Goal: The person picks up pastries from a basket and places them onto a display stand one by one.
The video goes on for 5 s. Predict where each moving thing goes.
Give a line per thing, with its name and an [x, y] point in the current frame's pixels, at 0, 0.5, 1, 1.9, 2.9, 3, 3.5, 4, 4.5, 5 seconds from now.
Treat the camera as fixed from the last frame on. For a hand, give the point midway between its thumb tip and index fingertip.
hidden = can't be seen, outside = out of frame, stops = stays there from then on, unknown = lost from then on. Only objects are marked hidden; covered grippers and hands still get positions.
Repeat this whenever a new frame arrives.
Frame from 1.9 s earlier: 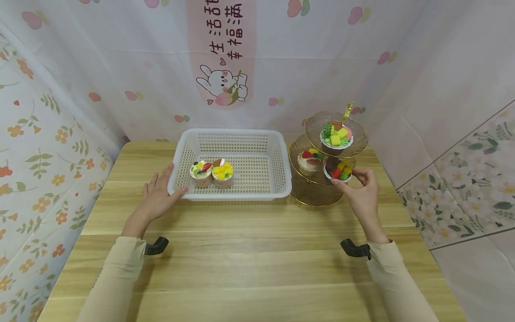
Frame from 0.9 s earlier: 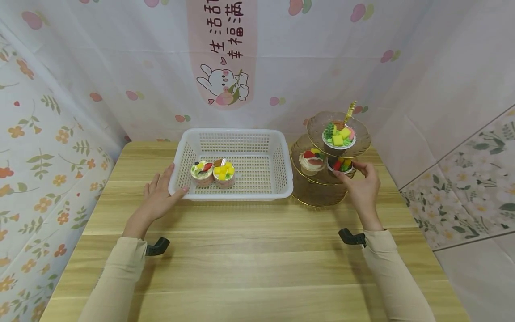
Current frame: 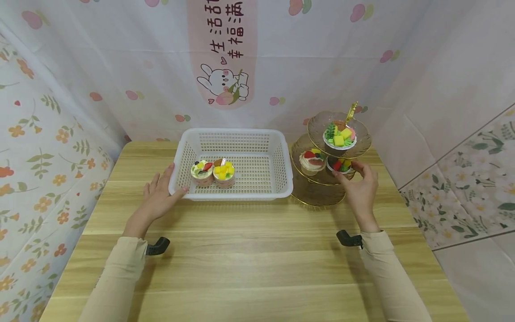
cupcake with yellow mango cubes: [224, 174] [224, 174] [224, 174] [224, 174] [224, 173] [224, 173] [224, 173] [227, 169] [228, 157] [228, 143]
right hand: [347, 168] [357, 167] [305, 178] [233, 152] [230, 168] [230, 170] [229, 172] [233, 169] [232, 157] [234, 142]

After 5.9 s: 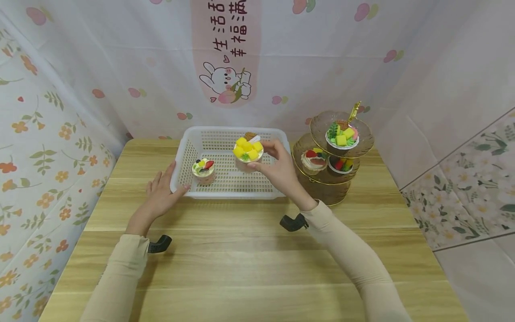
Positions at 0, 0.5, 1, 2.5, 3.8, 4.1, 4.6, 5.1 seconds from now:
cupcake with yellow mango cubes: [248, 153] [275, 173] [303, 192] [310, 197] [315, 190] stops
right hand: [257, 154] [285, 175] [313, 196] [319, 202] [324, 194] stops

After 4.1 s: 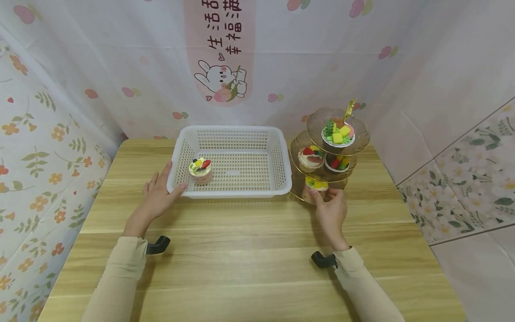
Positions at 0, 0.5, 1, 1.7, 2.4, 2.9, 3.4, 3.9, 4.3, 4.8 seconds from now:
right hand: [324, 190] [325, 189] [324, 189] [324, 191] [325, 192] [325, 194] [322, 193] [299, 190] [244, 151] [210, 155]

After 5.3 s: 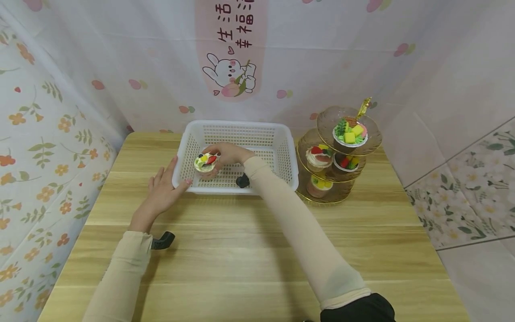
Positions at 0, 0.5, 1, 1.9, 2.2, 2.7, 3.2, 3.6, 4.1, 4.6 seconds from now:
cream cupcake with strawberry and mixed fruit: [206, 165] [206, 164] [206, 162] [221, 137] [242, 147] [285, 174] [325, 187] [343, 199] [348, 200] [348, 192]
right hand: [209, 162] [212, 162] [210, 160] [230, 135] [254, 148] [297, 178] [337, 191] [353, 204] [359, 204] [358, 194]

